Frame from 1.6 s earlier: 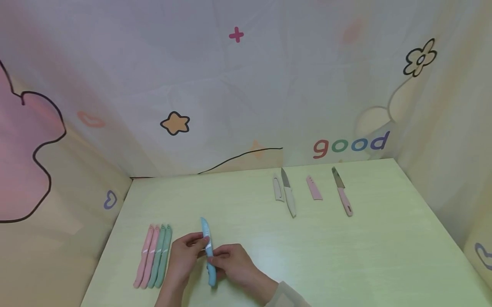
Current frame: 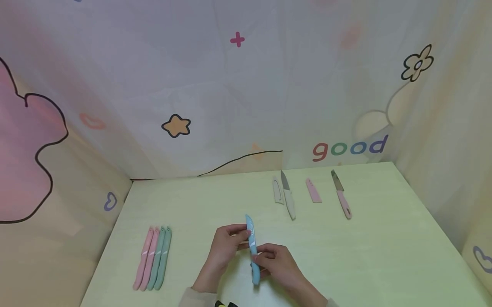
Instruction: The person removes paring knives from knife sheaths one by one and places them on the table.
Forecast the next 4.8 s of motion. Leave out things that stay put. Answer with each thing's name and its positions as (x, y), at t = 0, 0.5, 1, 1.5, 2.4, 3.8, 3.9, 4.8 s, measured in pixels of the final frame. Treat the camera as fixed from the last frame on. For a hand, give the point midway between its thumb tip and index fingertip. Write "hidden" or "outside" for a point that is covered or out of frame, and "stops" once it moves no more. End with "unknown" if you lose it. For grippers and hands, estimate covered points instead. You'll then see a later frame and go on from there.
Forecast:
blue-handled paring knife: (254, 262) (267, 262) (270, 262) (270, 262) (270, 263) (269, 268) (269, 269) (267, 273)
blue knife sheath: (251, 229) (264, 227) (267, 228) (266, 228) (266, 228) (262, 224) (261, 223) (256, 220)
left hand: (252, 224) (264, 223) (267, 224) (267, 225) (266, 224) (262, 220) (261, 219) (257, 215)
right hand: (252, 248) (264, 247) (267, 248) (267, 249) (267, 250) (267, 257) (267, 258) (265, 264)

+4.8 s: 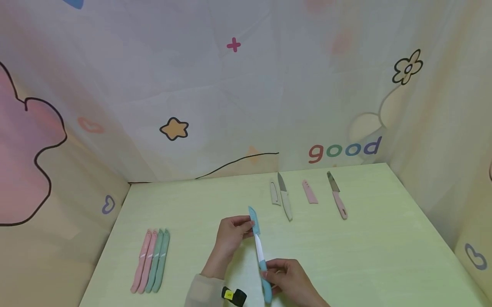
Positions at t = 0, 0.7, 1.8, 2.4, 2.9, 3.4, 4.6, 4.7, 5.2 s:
blue-handled paring knife: (264, 274) (268, 268) (269, 236) (264, 218) (263, 208) (263, 203) (257, 195) stops
blue knife sheath: (254, 221) (248, 222) (248, 223) (245, 214) (243, 206) (245, 202) (249, 193) stops
left hand: (254, 216) (249, 217) (249, 217) (245, 209) (245, 202) (245, 198) (248, 190) stops
right hand: (262, 264) (266, 257) (268, 226) (264, 212) (263, 202) (263, 197) (257, 191) stops

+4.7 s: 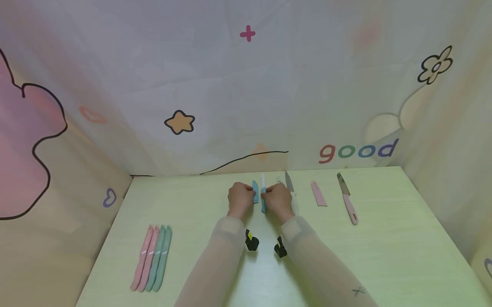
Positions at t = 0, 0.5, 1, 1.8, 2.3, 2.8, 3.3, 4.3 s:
left hand: (254, 188) (254, 187) (255, 187) (250, 190) (241, 202) (219, 219) (196, 227) (185, 234)
right hand: (264, 190) (264, 189) (264, 187) (262, 188) (255, 201) (241, 220) (233, 231) (218, 248)

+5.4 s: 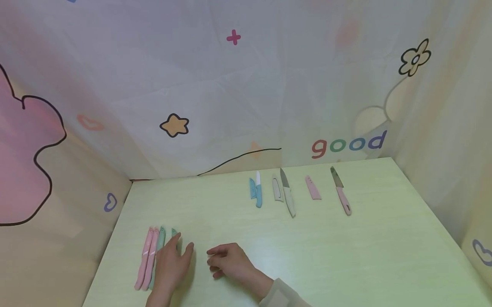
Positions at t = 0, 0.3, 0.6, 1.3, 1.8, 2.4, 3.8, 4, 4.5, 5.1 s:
green-handled paring knife: (171, 267) (177, 269) (186, 270) (199, 274) (201, 275) (202, 275) (208, 272) (210, 269) (215, 268) (225, 263)
green knife sheath: (175, 235) (179, 240) (183, 243) (195, 245) (199, 247) (200, 246) (200, 242) (203, 239) (207, 238) (219, 232)
left hand: (190, 232) (192, 232) (194, 233) (200, 234) (200, 236) (200, 237) (203, 238) (205, 236) (211, 233) (223, 228)
right hand: (211, 252) (209, 253) (208, 254) (209, 255) (208, 255) (208, 253) (208, 254) (208, 253) (214, 251) (223, 247)

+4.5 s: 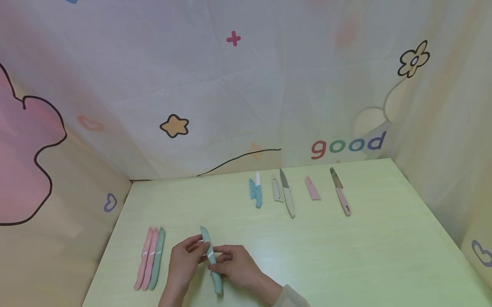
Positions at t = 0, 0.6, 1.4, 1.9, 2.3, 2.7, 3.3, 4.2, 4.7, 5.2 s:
green-handled paring knife: (214, 269) (225, 263) (241, 261) (252, 261) (262, 264) (267, 267) stops
green knife sheath: (207, 238) (219, 232) (237, 230) (248, 229) (258, 232) (264, 234) (266, 235) stops
left hand: (211, 233) (222, 228) (239, 224) (249, 224) (258, 226) (264, 228) stops
right hand: (213, 251) (222, 248) (239, 248) (250, 249) (259, 252) (263, 253) (266, 255) stops

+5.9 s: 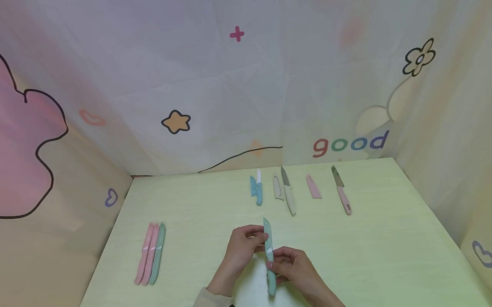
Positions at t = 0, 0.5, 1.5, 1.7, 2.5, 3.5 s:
green knife sheath: (268, 233) (267, 231) (264, 231) (263, 230) (262, 228) (260, 226)
left hand: (268, 226) (267, 226) (265, 224) (265, 224) (262, 222) (260, 221)

